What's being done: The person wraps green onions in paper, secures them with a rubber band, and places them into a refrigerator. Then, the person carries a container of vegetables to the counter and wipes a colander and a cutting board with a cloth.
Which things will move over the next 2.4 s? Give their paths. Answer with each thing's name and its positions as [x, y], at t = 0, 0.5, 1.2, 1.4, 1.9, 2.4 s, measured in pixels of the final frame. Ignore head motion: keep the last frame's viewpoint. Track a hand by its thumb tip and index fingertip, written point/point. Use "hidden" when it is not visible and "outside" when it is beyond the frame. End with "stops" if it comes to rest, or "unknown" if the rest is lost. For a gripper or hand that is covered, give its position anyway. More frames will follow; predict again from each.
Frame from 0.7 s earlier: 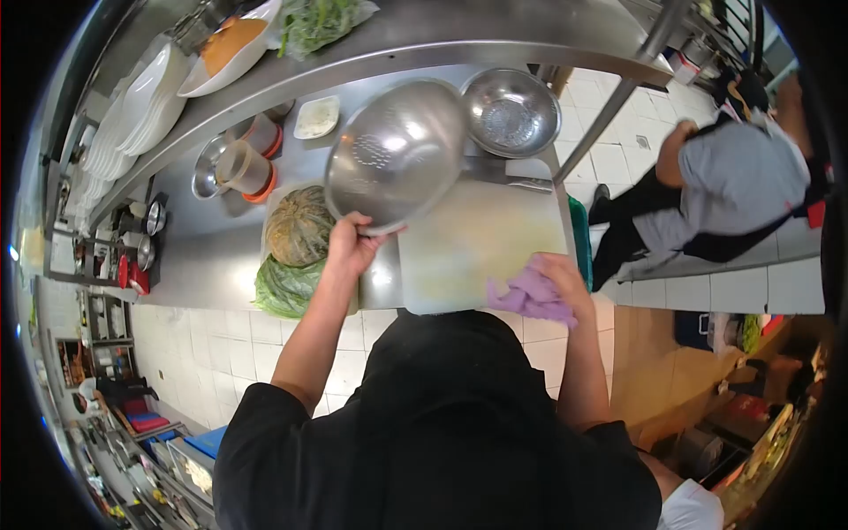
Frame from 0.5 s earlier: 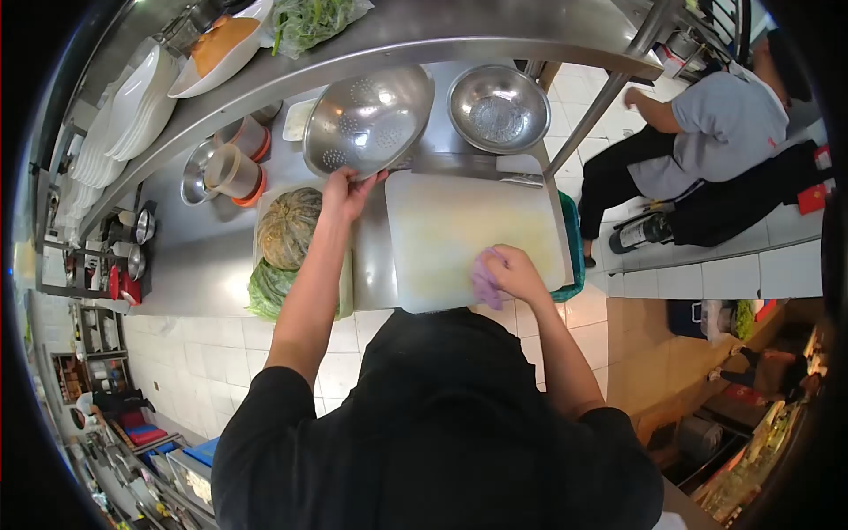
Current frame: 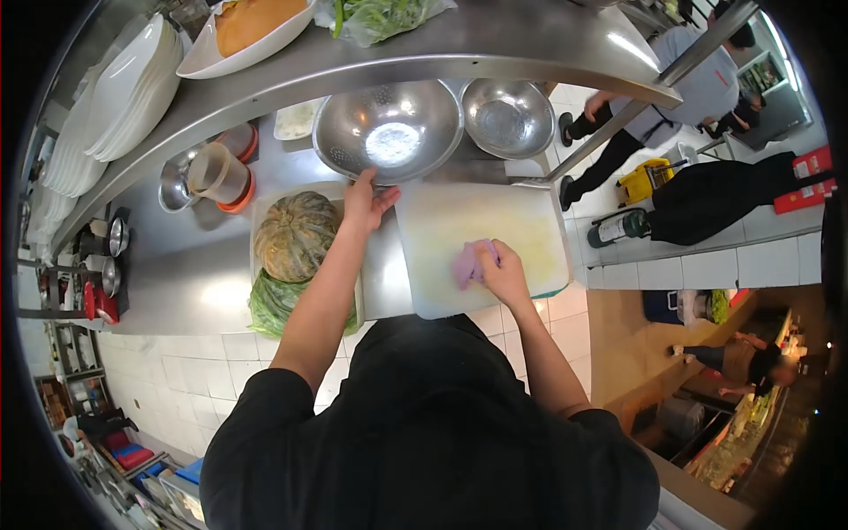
purple cloth: [470, 264] [367, 257] [234, 275] stops
long kitchen knife: [506, 180] [506, 180] [467, 241] [426, 253] [450, 248] [562, 261]
mottled green pumpkin: [297, 235] [297, 235] [299, 238] [298, 240] [313, 229] [324, 223]
left hand: [373, 170]/[373, 172] [356, 233]/[355, 224] [278, 227]/[261, 236] [284, 215]/[282, 233] [280, 214]/[295, 225] [289, 216]/[304, 220]
right hand: [479, 246]/[482, 260] [508, 188]/[515, 164] [499, 268]/[508, 272] [453, 282]/[468, 283] [481, 285]/[491, 289] [568, 277]/[569, 285]

